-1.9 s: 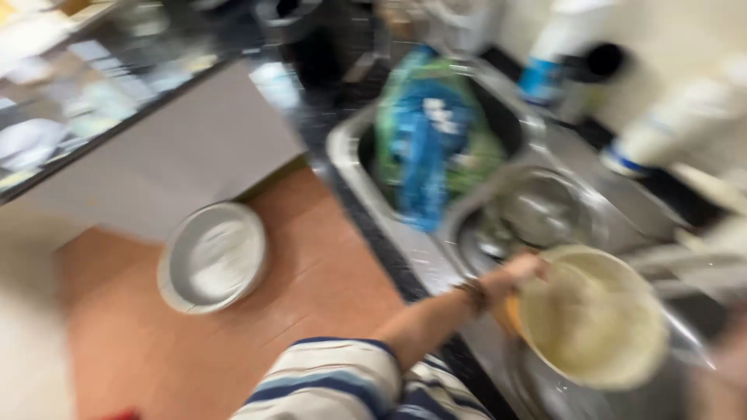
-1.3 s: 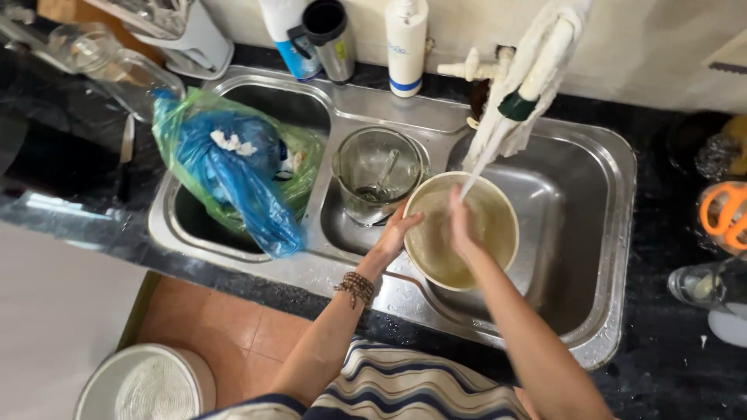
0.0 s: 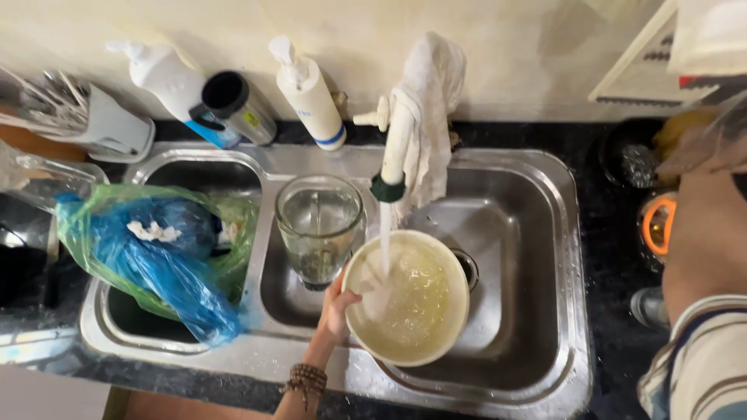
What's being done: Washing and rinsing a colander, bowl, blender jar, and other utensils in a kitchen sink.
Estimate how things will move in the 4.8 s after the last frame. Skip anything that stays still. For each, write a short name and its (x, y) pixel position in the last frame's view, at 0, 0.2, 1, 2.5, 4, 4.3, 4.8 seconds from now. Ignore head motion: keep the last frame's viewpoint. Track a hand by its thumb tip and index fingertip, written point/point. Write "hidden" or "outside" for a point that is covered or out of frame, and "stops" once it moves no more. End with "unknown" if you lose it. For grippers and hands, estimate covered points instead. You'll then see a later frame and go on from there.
orange bowl with cream interior: (406, 297) (398, 296) (399, 308) (449, 314) (438, 315) (434, 310) (430, 316)
orange-yellow scrubbing cloth: (683, 131) (664, 115) (414, 306) (502, 293) (402, 337) (391, 318) (418, 354)
left hand: (354, 299)/(359, 260) (348, 298)/(353, 259) (356, 301)/(358, 269) (402, 298)/(407, 292) (398, 320)/(391, 309) (391, 289)/(386, 277) (385, 292)/(391, 275)
right hand: (598, 120)/(591, 108) (623, 134)/(611, 118) (409, 313)/(408, 282) (489, 322)/(479, 299) (392, 313)/(388, 305) (386, 332)/(384, 323) (414, 364)/(407, 356)

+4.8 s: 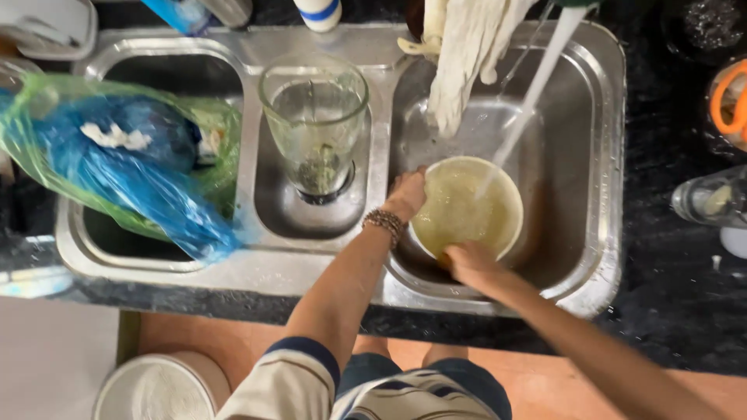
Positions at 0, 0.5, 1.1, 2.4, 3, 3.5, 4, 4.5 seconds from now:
orange-yellow scrubbing cloth: (447, 258) (452, 171) (435, 157) (447, 183) (464, 186) (490, 192) (483, 200) (442, 196)
left hand: (417, 192)/(421, 174) (416, 193)/(421, 179) (415, 198)/(418, 180) (408, 215)/(416, 170) (407, 216)/(416, 175) (407, 214)/(416, 174) (408, 214)/(418, 171) (407, 220)/(413, 175)
right hand: (454, 257)/(446, 251) (480, 194)/(452, 178) (446, 190)/(436, 153) (457, 191)/(442, 189) (469, 196)/(464, 201) (488, 225)/(485, 223) (492, 222)/(483, 212) (454, 217)/(450, 216)

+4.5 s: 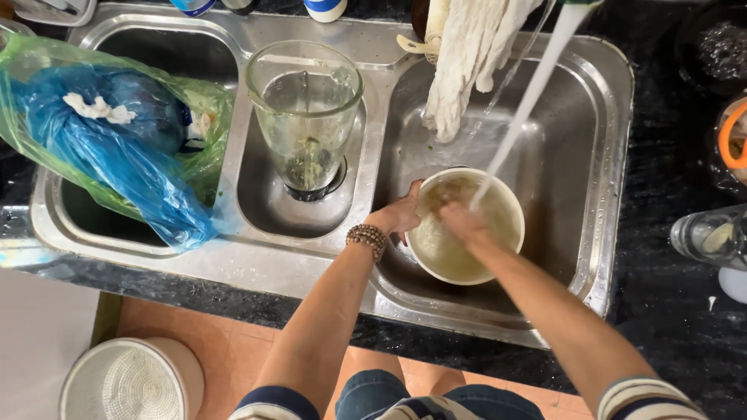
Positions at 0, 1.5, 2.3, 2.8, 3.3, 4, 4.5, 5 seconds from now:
orange bowl with cream interior: (465, 226) (463, 206) (268, 257) outside outside (182, 412) outside outside
orange-yellow scrubbing cloth: (445, 201) (581, 241) (474, 217) hidden hidden hidden hidden hidden
left hand: (408, 223)/(418, 177) (447, 168)/(451, 174) (195, 297)/(211, 275) outside outside outside outside outside
right hand: (456, 223)/(452, 221) (608, 223)/(593, 214) (466, 197)/(463, 192) unknown

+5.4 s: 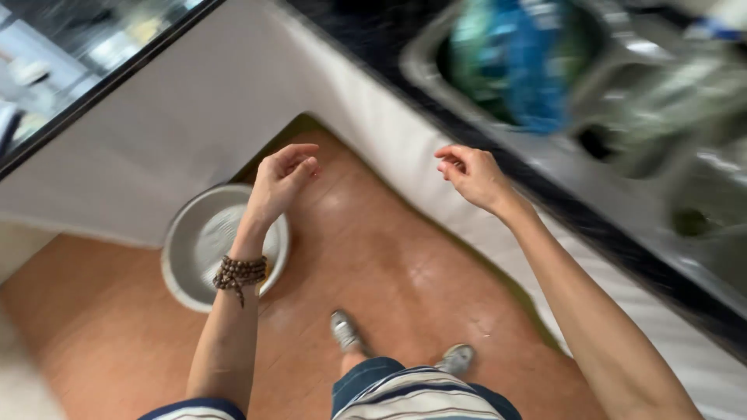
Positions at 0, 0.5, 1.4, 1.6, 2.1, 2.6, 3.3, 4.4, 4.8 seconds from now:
orange-yellow scrubbing cloth: hidden (627, 222) (627, 222) (627, 222) (627, 222) (627, 222) (627, 222) outside (719, 209)
glass blender jar: (659, 111) (659, 111) (639, 67) (655, 60) outside outside outside outside outside
left hand: (315, 163)/(319, 150) (578, 148)/(583, 141) (639, 10)/(641, 41) outside/(661, 25) outside outside outside outside outside
right hand: (441, 169)/(437, 159) outside (711, 37)/(692, 63) (695, 74)/(683, 81) outside outside outside outside outside/(724, 176)

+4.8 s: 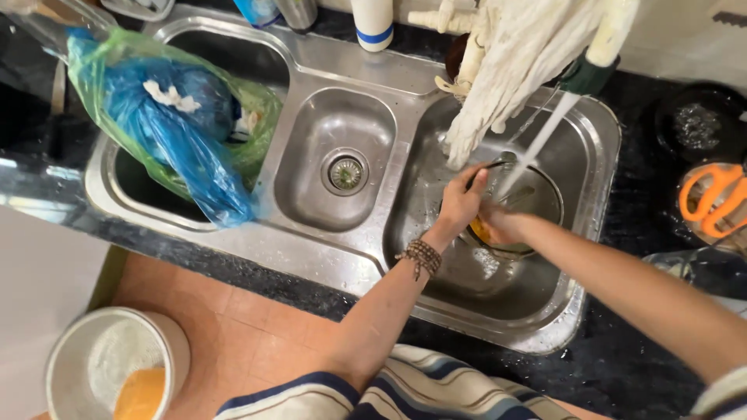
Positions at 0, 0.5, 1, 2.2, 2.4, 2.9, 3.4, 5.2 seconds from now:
orange-yellow scrubbing cloth: (480, 229) (492, 220) (494, 227) (475, 243) (490, 243) (506, 255) (491, 248) (488, 227)
glass blender jar: (511, 209) (520, 210) (527, 223) (494, 217) (488, 217) (493, 221) (484, 216) (487, 222)
left hand: (484, 172)/(485, 164) (469, 186)/(483, 192) (478, 192)/(496, 194) (454, 199)/(485, 165) (459, 196)/(496, 167) (449, 216)/(435, 180) (459, 178)/(476, 149) (473, 190)/(487, 175)
right hand: (474, 203)/(462, 210) (491, 189)/(472, 197) (516, 197)/(483, 209) (453, 230)/(452, 228) (476, 242)/(468, 230) (497, 249)/(494, 254) (482, 245)/(467, 248) (493, 201)/(488, 199)

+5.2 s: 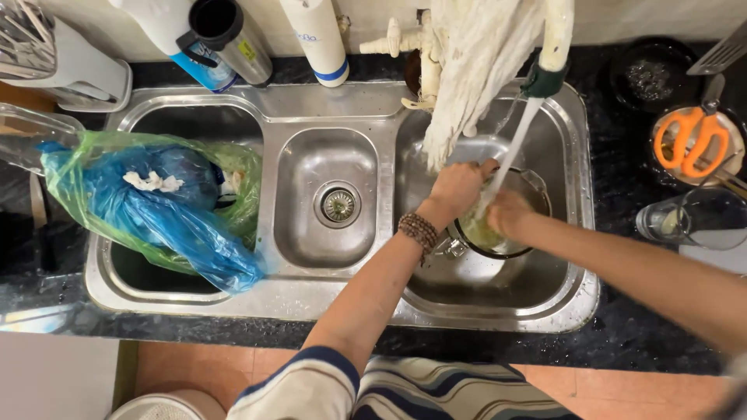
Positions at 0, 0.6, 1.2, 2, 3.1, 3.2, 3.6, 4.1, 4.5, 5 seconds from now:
orange-yellow scrubbing cloth: (495, 216) (505, 213) (495, 169) (339, 207) (349, 211) stops
glass blender jar: (500, 212) (494, 231) (486, 221) (483, 199) (492, 231) (490, 235) (538, 248) (504, 200) (507, 160) (518, 154)
left hand: (480, 184)/(491, 168) (471, 196)/(463, 193) (515, 167)/(482, 130) (365, 195)/(353, 180) (469, 260)/(425, 243) (456, 260)/(419, 243) (432, 268)/(452, 275) (433, 235)/(473, 235) (424, 211)/(460, 212) (418, 198)/(468, 208)
right hand: (496, 190)/(490, 189) (503, 192)/(492, 199) (549, 151)/(504, 152) (491, 206)/(495, 230) (538, 212)/(552, 228) (549, 225)/(558, 249) (629, 255)/(619, 293) (548, 215)/(558, 254) (559, 175)/(566, 213) (589, 159)/(584, 199)

